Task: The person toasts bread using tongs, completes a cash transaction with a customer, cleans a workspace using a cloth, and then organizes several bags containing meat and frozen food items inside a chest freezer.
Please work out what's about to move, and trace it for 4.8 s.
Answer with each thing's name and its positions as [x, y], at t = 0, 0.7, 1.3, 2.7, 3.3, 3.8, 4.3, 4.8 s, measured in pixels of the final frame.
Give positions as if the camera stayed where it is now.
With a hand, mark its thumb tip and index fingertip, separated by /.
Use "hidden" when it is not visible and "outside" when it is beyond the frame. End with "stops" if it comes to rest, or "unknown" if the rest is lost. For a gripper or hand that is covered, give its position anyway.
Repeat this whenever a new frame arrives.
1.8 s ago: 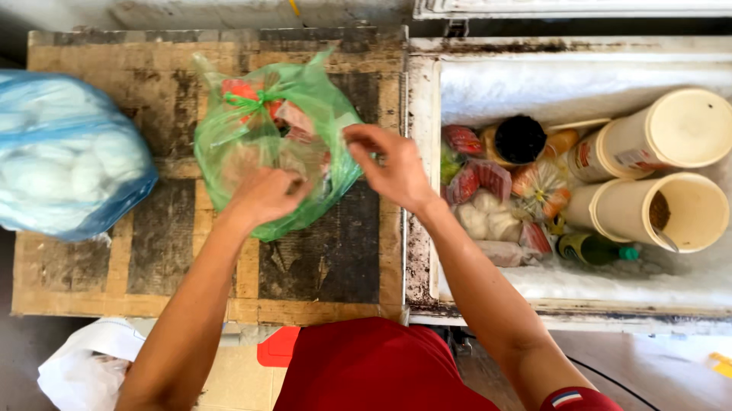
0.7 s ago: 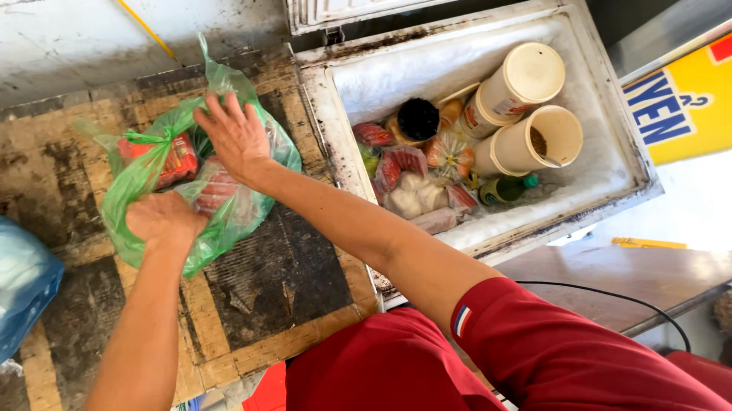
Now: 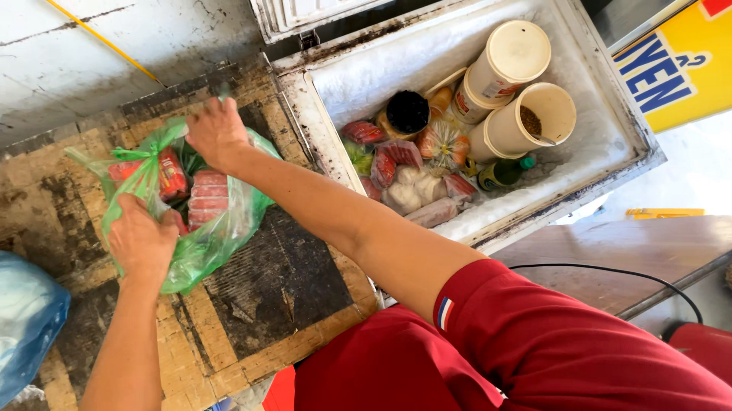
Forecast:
green plastic bag: [192, 205] [211, 189] [211, 189] [211, 189] [200, 197] [203, 206] [195, 219] [237, 214]
pack of red sausages: [208, 198] [317, 124] [417, 185] hidden hidden hidden hidden hidden
pack of red sausages: [158, 175] [191, 139] [401, 133] [399, 152] stops
pack of red sausages: hidden [230, 189] [230, 189] [230, 189] [208, 197] [190, 218] [341, 128] [416, 172]
pack of red sausages: hidden hidden [145, 172] [145, 172] [145, 172] [157, 194] [176, 202] [231, 192]
left hand: [170, 213]/[144, 212] [180, 155]/[174, 161] [398, 107]/[394, 125] [191, 136]/[188, 140] [188, 231]/[172, 226] [158, 193]/[134, 190] [170, 189]/[157, 189] [214, 184]/[193, 184]
right hand: [195, 138]/[192, 118] [340, 117]/[340, 113] [421, 177]/[431, 179] [357, 130]/[353, 118] [217, 216]/[213, 166] [215, 237]/[208, 200] [358, 125]/[368, 118] [418, 154]/[447, 142]

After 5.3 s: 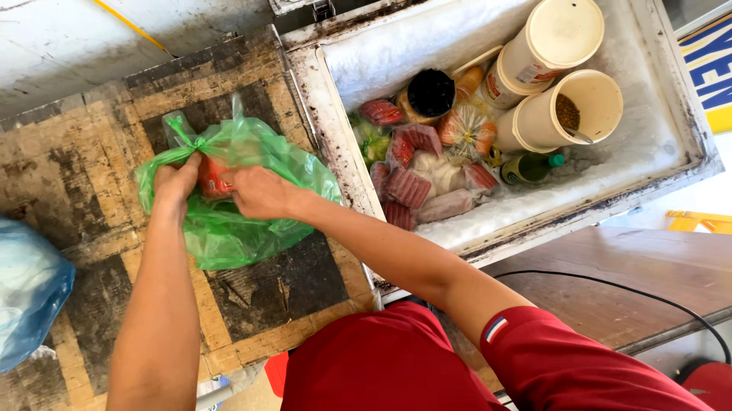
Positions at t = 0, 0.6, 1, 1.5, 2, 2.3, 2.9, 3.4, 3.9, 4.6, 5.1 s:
green plastic bag: [238, 192] [241, 185] [282, 194] [277, 200] [247, 241] [169, 353] outside outside outside outside outside
pack of red sausages: [217, 177] [221, 144] [389, 116] hidden hidden hidden hidden hidden hidden hidden hidden
left hand: [198, 155]/[195, 160] [161, 127]/[193, 126] [236, 126]/[243, 133] [217, 177]/[174, 166] [205, 236]/[218, 215] [147, 377]/[181, 331] outside outside outside outside outside
right hand: [238, 195]/[219, 179] [244, 174]/[230, 124] [411, 118]/[401, 113] [406, 153]/[414, 136] [259, 232]/[245, 204] [193, 324]/[179, 306] outside outside outside outside outside

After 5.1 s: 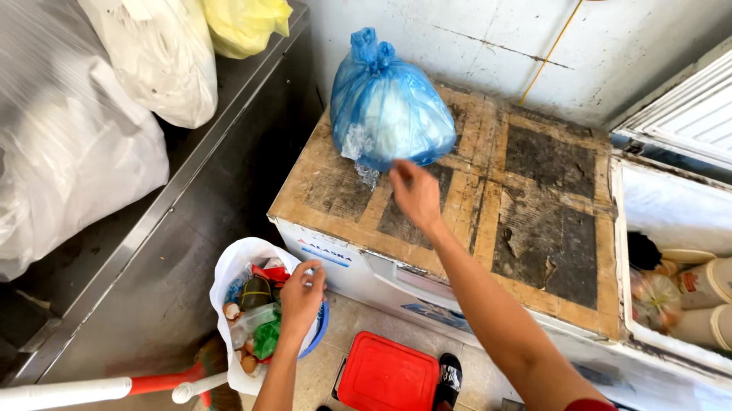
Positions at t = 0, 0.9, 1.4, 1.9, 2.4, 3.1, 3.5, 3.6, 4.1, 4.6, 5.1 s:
blue bag of white food: [391, 112] [444, 145] [463, 161] [463, 165] [463, 166] [469, 162] [467, 163] [472, 164] [546, 209] outside [661, 303]
clear plastic scrap: [359, 154] [359, 154] [436, 221] [442, 233] [445, 245] [309, 273] [253, 293] hidden hidden hidden hidden
left hand: [324, 272]/[321, 264] [444, 221]/[421, 216] [457, 200]/[421, 194] [440, 218]/[425, 214] [444, 228]/[438, 224] [312, 265]/[296, 260] [245, 266]/[236, 262] [276, 245]/[277, 244] [482, 228]/[468, 224] [637, 222]/[630, 223] [663, 229]/[666, 236]
right hand: [393, 172]/[396, 160] [467, 100]/[468, 101] [494, 139]/[494, 137] [491, 135]/[490, 134] [487, 136]/[486, 135] [490, 136]/[489, 131] [489, 137]/[489, 133] [495, 138]/[495, 135] [602, 148]/[601, 153] outside outside

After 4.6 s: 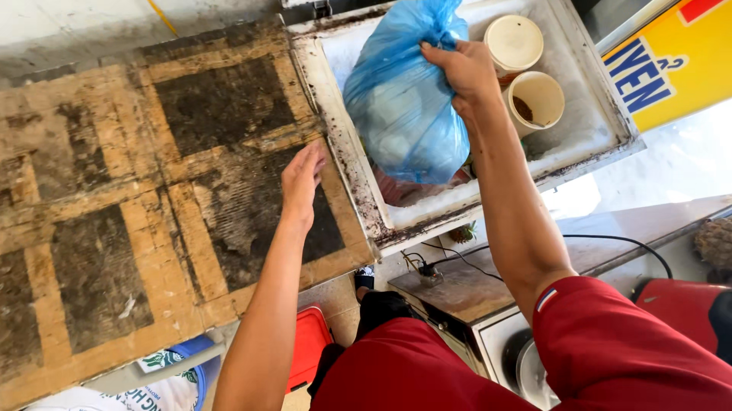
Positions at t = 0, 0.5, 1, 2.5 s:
blue bag of white food: [406, 100] [429, 148] [438, 166] [483, 171]
white chest freezer lid: [209, 106] [209, 106] [209, 106] outside
left hand: [313, 153]/[320, 146] [353, 127]/[363, 128] [391, 114]/[397, 117] [326, 116]/[332, 112]
right hand: [424, 46]/[422, 46] [464, 111]/[463, 113] [465, 136]/[475, 143] outside

